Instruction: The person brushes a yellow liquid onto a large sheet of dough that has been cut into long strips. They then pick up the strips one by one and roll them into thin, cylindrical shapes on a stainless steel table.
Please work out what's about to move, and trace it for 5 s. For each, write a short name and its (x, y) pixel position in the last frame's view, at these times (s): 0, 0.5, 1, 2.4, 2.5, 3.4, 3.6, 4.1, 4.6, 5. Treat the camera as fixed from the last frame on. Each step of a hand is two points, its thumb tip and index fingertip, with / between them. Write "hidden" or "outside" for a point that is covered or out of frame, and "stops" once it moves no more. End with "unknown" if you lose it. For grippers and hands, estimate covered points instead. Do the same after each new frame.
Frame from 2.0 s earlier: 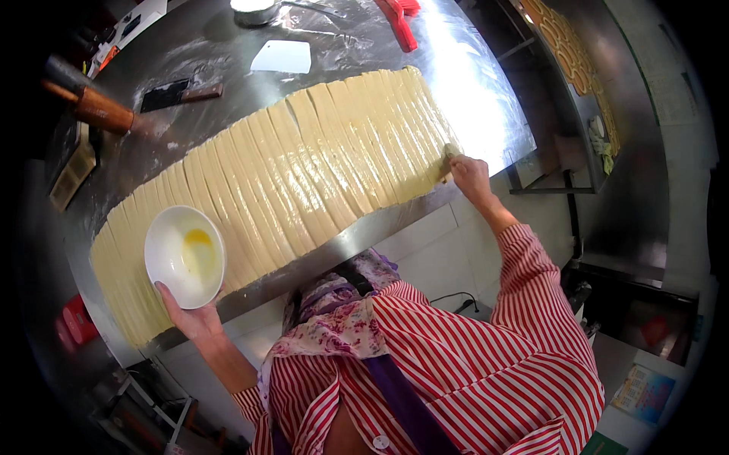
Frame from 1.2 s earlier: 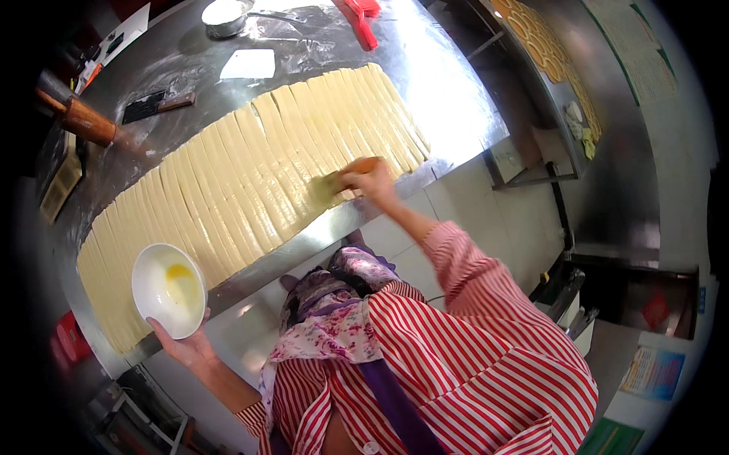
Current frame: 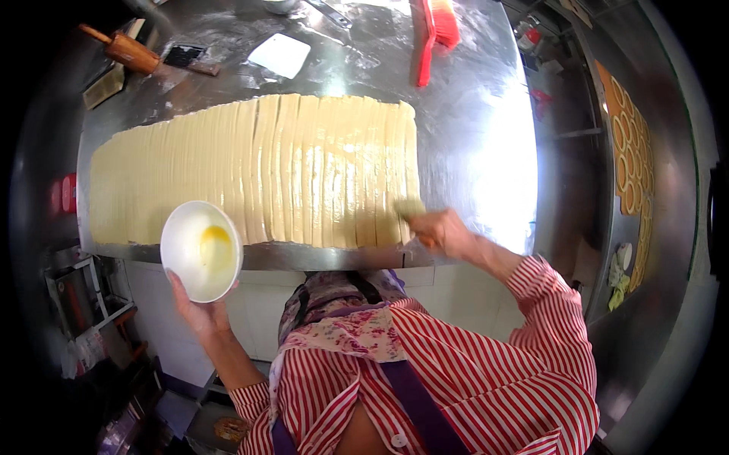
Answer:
white bowl: (200, 250) (189, 216) (174, 127) (232, 4) stops
wooden-handled pastry brush: (420, 222) (390, 97) (213, 102) outside outside outside outside outside hidden hidden
dough strip: (410, 171) (410, 171) (410, 171) (410, 171) (410, 171) (425, 177) (428, 183) (419, 178) (400, 174) (416, 181)
left hand: (168, 272)/(185, 252) (171, 227)/(192, 209) (171, 134)/(188, 134) (200, 56)/(201, 61) (195, 66)/(198, 67) (237, 258)/(236, 248) (243, 257)/(240, 246) (319, 247)/(319, 233) (386, 249)/(378, 243) (400, 220)/(400, 226)
right hand: (425, 231)/(419, 228) (391, 102)/(389, 100) (259, 114)/(272, 110) (408, 215)/(417, 208) (415, 209)/(425, 203) (424, 123)/(430, 133) (430, 148)/(429, 157) (430, 181)/(428, 189) (397, 113)/(400, 115) (446, 156)/(441, 148)

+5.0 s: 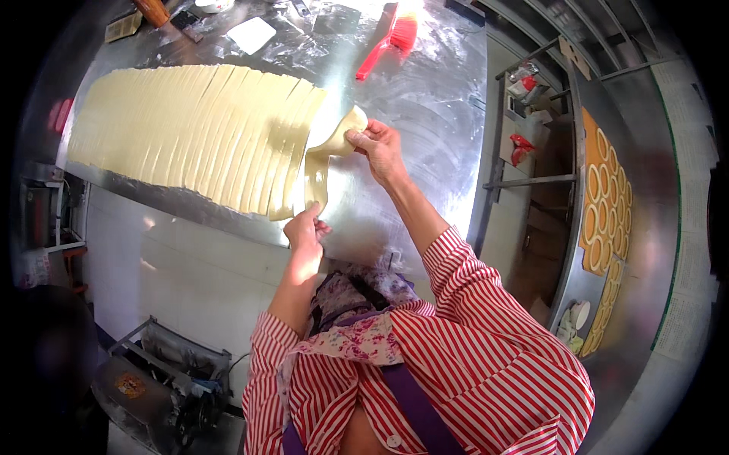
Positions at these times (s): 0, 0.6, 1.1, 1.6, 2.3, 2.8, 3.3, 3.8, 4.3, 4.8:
dough strip: (319, 157) (404, 205) (414, 200) (425, 205) (430, 177) (416, 193) (421, 195) (430, 190) (426, 196) (429, 187)
left hand: (315, 203)/(315, 210) (361, 243)/(346, 230) (412, 252)/(401, 246) (367, 193)/(367, 167) (416, 225)/(392, 223) (428, 149)/(420, 147) (444, 160)/(425, 147) (444, 161)/(436, 152) (434, 174)/(426, 162) (424, 184)/(418, 176)
right hand: (350, 131)/(348, 124) (452, 170)/(454, 165) (398, 146)/(390, 132) (449, 234)/(446, 205) (445, 150)/(438, 137) (441, 144)/(437, 139) (434, 145)/(424, 145) (455, 146)/(441, 147) (451, 169)/(431, 156) unknown

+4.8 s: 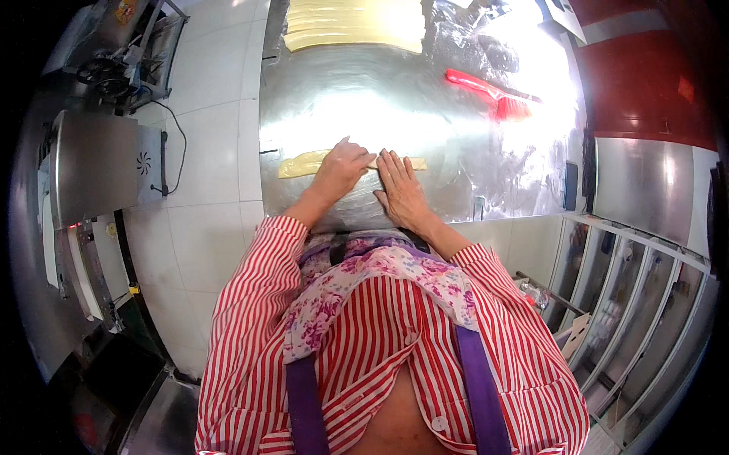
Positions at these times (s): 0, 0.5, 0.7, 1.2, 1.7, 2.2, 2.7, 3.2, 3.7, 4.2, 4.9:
dough strip: (359, 163) (346, 163) (342, 163) (325, 166) (345, 164) (339, 164) (337, 165) stops
left hand: (363, 167)/(368, 156) (337, 164)/(336, 160) (334, 169)/(335, 164) (311, 170)/(311, 159) (291, 176)/(286, 155) (286, 178)/(278, 170) (286, 177)/(272, 164) (285, 176)/(275, 161) (286, 174)/(278, 160) (285, 177)/(277, 158) (284, 179)/(281, 166)

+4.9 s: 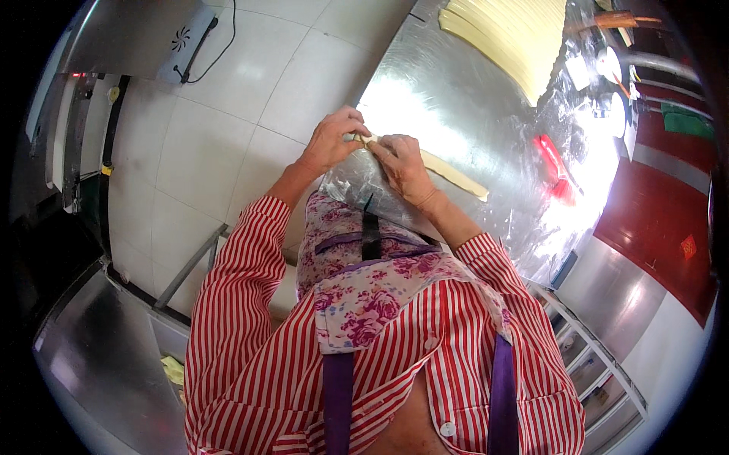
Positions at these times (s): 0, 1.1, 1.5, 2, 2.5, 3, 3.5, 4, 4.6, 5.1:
dough strip: (426, 158) (436, 172) (443, 176) (430, 181) (424, 175) (423, 173) (415, 175) (415, 174) (427, 188) (420, 188)
left hand: (362, 143)/(369, 129) (380, 166)/(383, 154) (389, 171)/(393, 159) (384, 172)/(398, 155) (464, 207)/(470, 197) (457, 206)/(465, 195) (451, 206)/(455, 196) (446, 206)/(448, 197) (423, 193)/(427, 186) (402, 184)/(400, 178)
right hand: (384, 162)/(371, 143) (388, 171)/(389, 154) (406, 176)/(408, 162) (459, 201)/(462, 192) (472, 209)/(473, 201) (464, 207)/(471, 194) (468, 209)/(471, 200) (458, 208)/(460, 201) (448, 207)/(451, 198) (442, 207)/(444, 198)

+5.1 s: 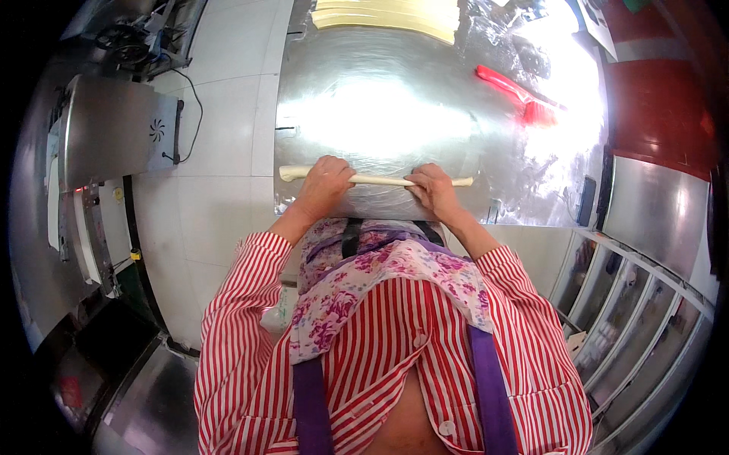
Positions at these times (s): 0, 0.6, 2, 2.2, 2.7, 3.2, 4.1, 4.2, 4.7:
dough strip: (376, 180) (367, 178) (387, 180) (384, 179) (378, 178) (378, 177) (378, 178) (379, 177) (398, 179)
left hand: (354, 183)/(350, 178) (336, 184)/(340, 172) (309, 182)/(310, 168) (309, 179)/(311, 167) (309, 178)/(312, 159) (306, 176)/(308, 156) (296, 180)/(305, 153) (299, 182)/(311, 156) (334, 180)/(335, 173)
right hand: (411, 189)/(408, 179) (375, 185)/(371, 175) (343, 185)/(338, 170) (336, 182)/(333, 169) (323, 182)/(322, 168) (320, 179)/(320, 168) (308, 179)/(311, 167) (318, 179)/(319, 167) (350, 184)/(348, 172)

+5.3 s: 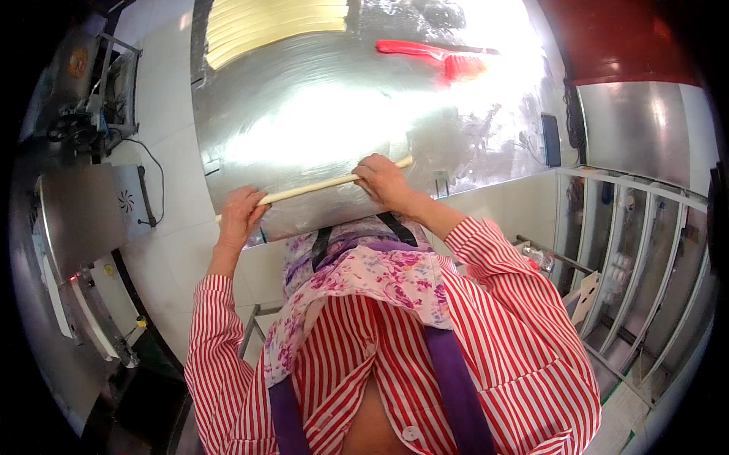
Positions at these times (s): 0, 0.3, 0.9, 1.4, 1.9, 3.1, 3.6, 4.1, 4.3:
dough strip: (314, 187) (305, 186) (340, 185) (330, 186) (341, 187) (339, 197) (355, 201) (341, 202) (338, 203)
left hand: (269, 208)/(265, 195) (267, 205)/(265, 190) (336, 194)/(339, 178) (320, 197)/(319, 182) (321, 206)/(326, 182) (318, 213)/(317, 186) (322, 216)/(317, 195) (309, 219)/(308, 206) (278, 227)/(276, 214)
right hand: (356, 185)/(353, 177) (375, 180)/(368, 169) (415, 177)/(411, 165) (378, 187)/(370, 166) (402, 224)/(418, 191) (368, 124)/(347, 82) (352, 63)/(334, 41) (350, 205)/(336, 194) (351, 208)/(336, 196)

